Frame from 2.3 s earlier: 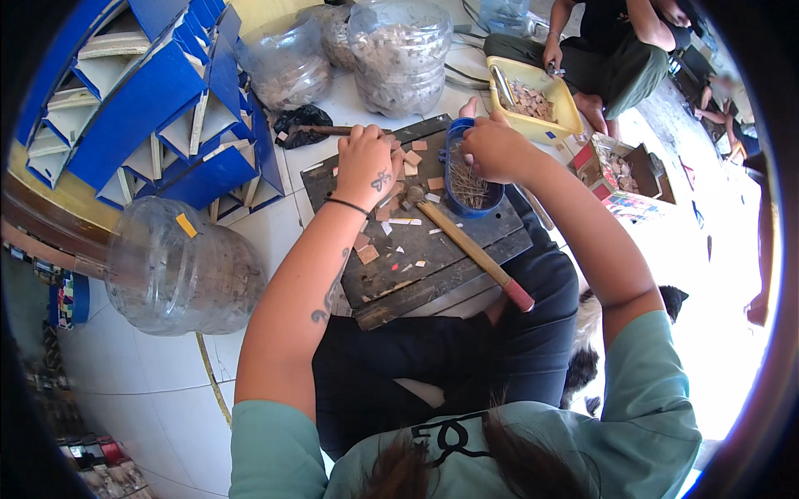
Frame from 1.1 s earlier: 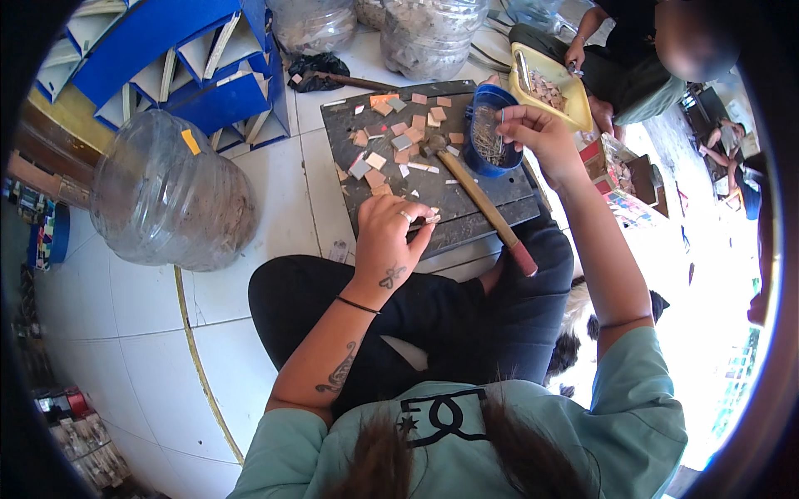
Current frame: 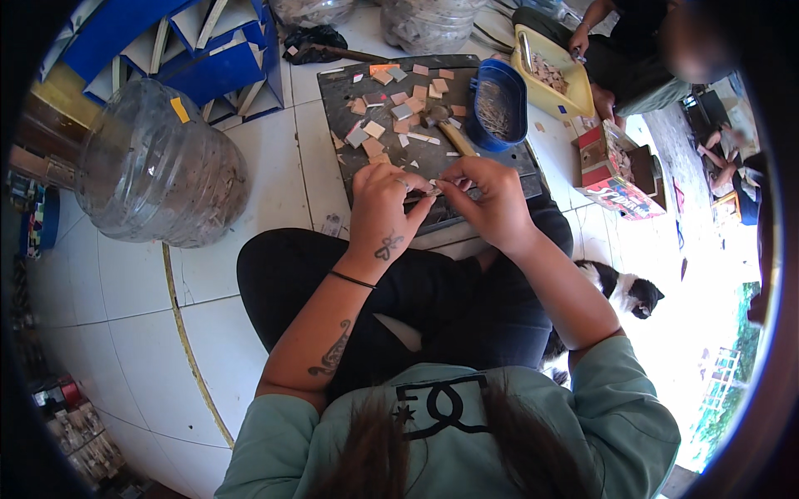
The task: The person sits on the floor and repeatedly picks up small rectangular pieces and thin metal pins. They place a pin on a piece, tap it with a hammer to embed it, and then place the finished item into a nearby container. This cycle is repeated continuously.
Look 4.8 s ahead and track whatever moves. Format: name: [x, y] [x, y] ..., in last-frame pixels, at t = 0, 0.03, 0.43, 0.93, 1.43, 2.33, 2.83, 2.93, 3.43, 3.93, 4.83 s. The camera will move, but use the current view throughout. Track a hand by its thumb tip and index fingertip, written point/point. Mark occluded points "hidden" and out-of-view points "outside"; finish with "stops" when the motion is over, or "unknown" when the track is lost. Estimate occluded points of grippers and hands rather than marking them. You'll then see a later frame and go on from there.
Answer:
wooden-handled hammer with red end: [469, 153] [469, 153] [487, 180] [511, 186] [510, 229] [517, 223] [500, 198] [500, 196] [496, 189] [491, 181] [491, 181]
small tan rectangular piece: [433, 188] [433, 188] [438, 184] [435, 181] [434, 182] [433, 182] [433, 192] [432, 193] [424, 189] [434, 183] [431, 84]
thin metal pin: [437, 185] [437, 184] [440, 179] [437, 179] [436, 179] [436, 180] [446, 190] hidden hidden hidden [437, 84]
left hand: [430, 198]/[425, 191] [431, 198]/[426, 191] [436, 190]/[432, 188] [432, 185]/[429, 186] [434, 185]/[430, 187] [434, 187]/[428, 188] [434, 195]/[431, 188] [434, 197]/[431, 190] [426, 196]/[422, 190] [431, 189]/[422, 187] [438, 92]/[433, 84]
right hand: [446, 187]/[447, 180] [446, 188]/[447, 180] [486, 199]/[487, 168] [538, 251]/[527, 229] [551, 293]/[551, 251] [548, 284]/[551, 246] [512, 235]/[515, 201] [498, 227]/[497, 195] [439, 195]/[447, 191] [524, 184]/[526, 182] [550, 196]/[546, 185]

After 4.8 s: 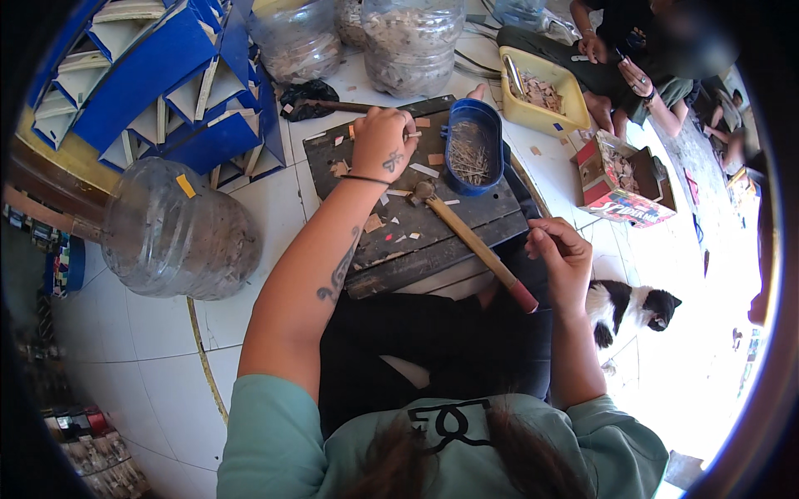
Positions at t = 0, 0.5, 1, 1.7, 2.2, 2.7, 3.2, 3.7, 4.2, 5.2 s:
wooden-handled hammer with red end: [476, 246] [476, 246] [476, 246] [476, 246] [476, 246] [476, 246] [476, 246] [469, 240] [482, 282] [478, 292]
thin metal pin: hidden [441, 240] [421, 246] [418, 247] [422, 245] [421, 245] [420, 244] [421, 240] [421, 237] hidden
left hand: [418, 141]/[411, 134] [417, 254]/[412, 251] [418, 258]/[410, 252] unknown
right hand: [533, 232]/[529, 221] [450, 240]/[453, 230] [428, 246]/[429, 237] [427, 251]/[427, 243] [430, 243]/[429, 234] [432, 247]/[429, 238] [428, 250]/[427, 241] [497, 262]/[494, 226] [513, 318]/[509, 279] [511, 325]/[505, 285]

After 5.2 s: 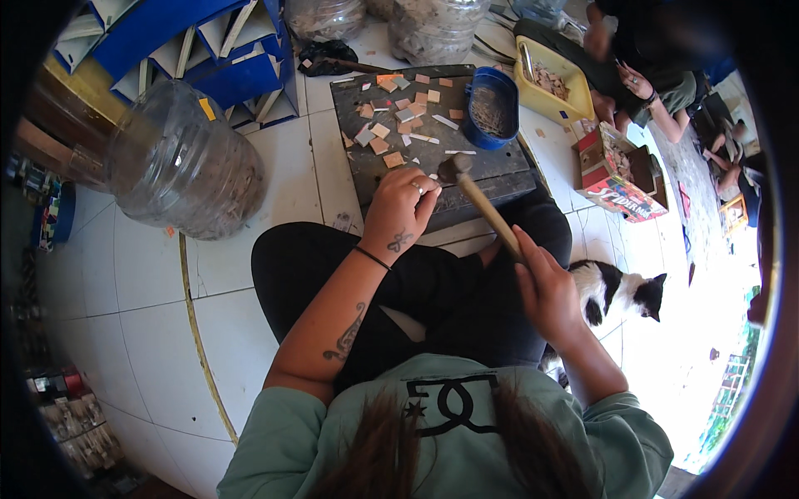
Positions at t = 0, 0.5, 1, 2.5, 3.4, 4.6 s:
wooden-handled hammer with red end: [498, 225] [496, 226] [481, 170] [480, 155] stops
small pinkish-tan square piece: hidden hidden hidden [413, 117] [440, 187] [440, 187]
left hand: [436, 191]/[431, 191] [435, 191]/[430, 191] [438, 194]/[435, 193] [412, 129]/[408, 113] [434, 195]/[437, 183] [437, 192]/[435, 185]
right hand: [522, 268]/[521, 225] [518, 264]/[517, 221] [493, 205]/[494, 172] [498, 135]/[497, 127] [503, 119]/[504, 109] [459, 170]/[459, 166]

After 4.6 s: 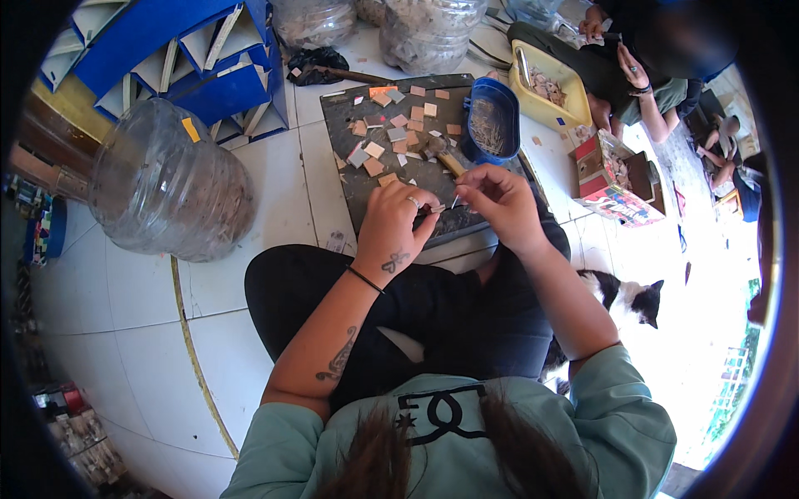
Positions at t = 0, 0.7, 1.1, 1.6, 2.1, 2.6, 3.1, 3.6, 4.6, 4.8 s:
wooden-handled hammer with red end: [469, 182] [469, 182] [469, 182] [469, 182] [486, 202] [527, 227] [520, 246] [493, 202] [491, 185] [491, 185]
left hand: [434, 214]/[432, 206] [435, 215]/[430, 207] [435, 214]/[432, 208] [439, 207]/[432, 201] [439, 200]/[436, 203] [439, 199]/[434, 203] [441, 200]/[433, 204] [440, 205]/[433, 203] [453, 229]/[449, 242] [454, 231]/[449, 246]
right hand: [458, 191]/[457, 186] [449, 203]/[449, 195] [450, 204]/[449, 195] [448, 204]/[449, 195] [506, 234]/[504, 195] [543, 272]/[544, 223] [537, 279]/[536, 230] [503, 228]/[505, 197] [472, 213]/[469, 217] [478, 211]/[472, 217]

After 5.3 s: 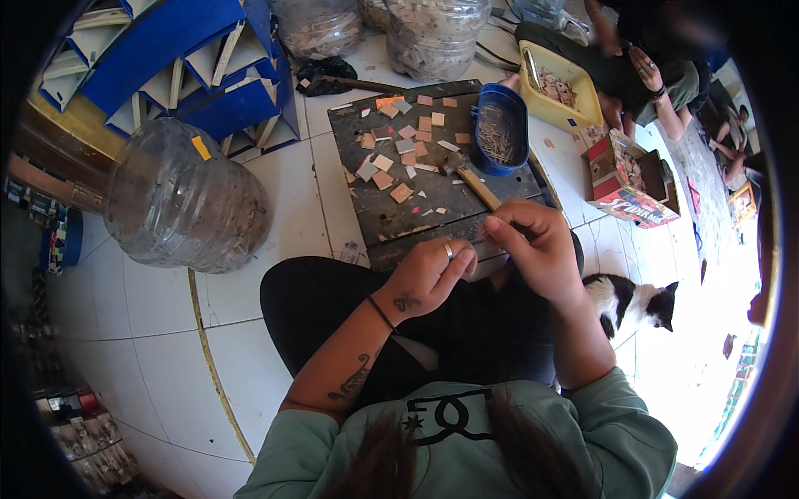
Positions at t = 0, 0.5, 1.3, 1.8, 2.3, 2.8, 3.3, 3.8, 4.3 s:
left hand: [470, 254]/[465, 267] [468, 245]/[470, 247] [468, 246]/[475, 240] [466, 251]/[475, 249] [468, 257]/[476, 257] [464, 258]/[476, 258] [463, 262]/[474, 257] [456, 255]/[466, 244] [463, 255]/[471, 247]
right hand: [487, 225]/[486, 230] [488, 221]/[493, 225] [489, 225]/[486, 230] [494, 226]/[479, 236] [490, 233]/[483, 243] [490, 235]/[476, 243] [491, 233]/[473, 247] [489, 230]/[471, 240] [488, 227]/[476, 235]

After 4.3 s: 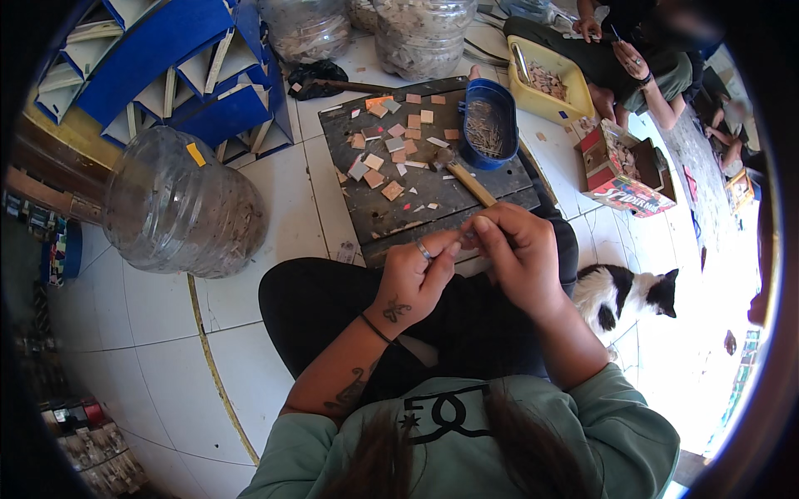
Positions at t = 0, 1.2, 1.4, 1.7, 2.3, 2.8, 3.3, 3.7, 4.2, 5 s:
thin metal pin: hidden hidden hidden hidden hidden hidden [464, 211] [481, 190] [580, 112] hidden
left hand: [455, 248]/[463, 240] [447, 252]/[455, 241] [448, 256]/[455, 244] [449, 256]/[457, 247] [446, 237]/[452, 226] [437, 230]/[446, 220] [439, 232]/[437, 224] [437, 230]/[432, 226] [426, 223]/[423, 201] [426, 238]/[423, 203]
right hand: [478, 220]/[467, 228] [480, 226]/[460, 233] [479, 229]/[458, 237] [479, 226]/[458, 238] [467, 219]/[457, 218] [472, 208]/[473, 201] [469, 212]/[471, 205] [497, 180]/[489, 178] [593, 106]/[588, 105] [614, 140]/[615, 142]

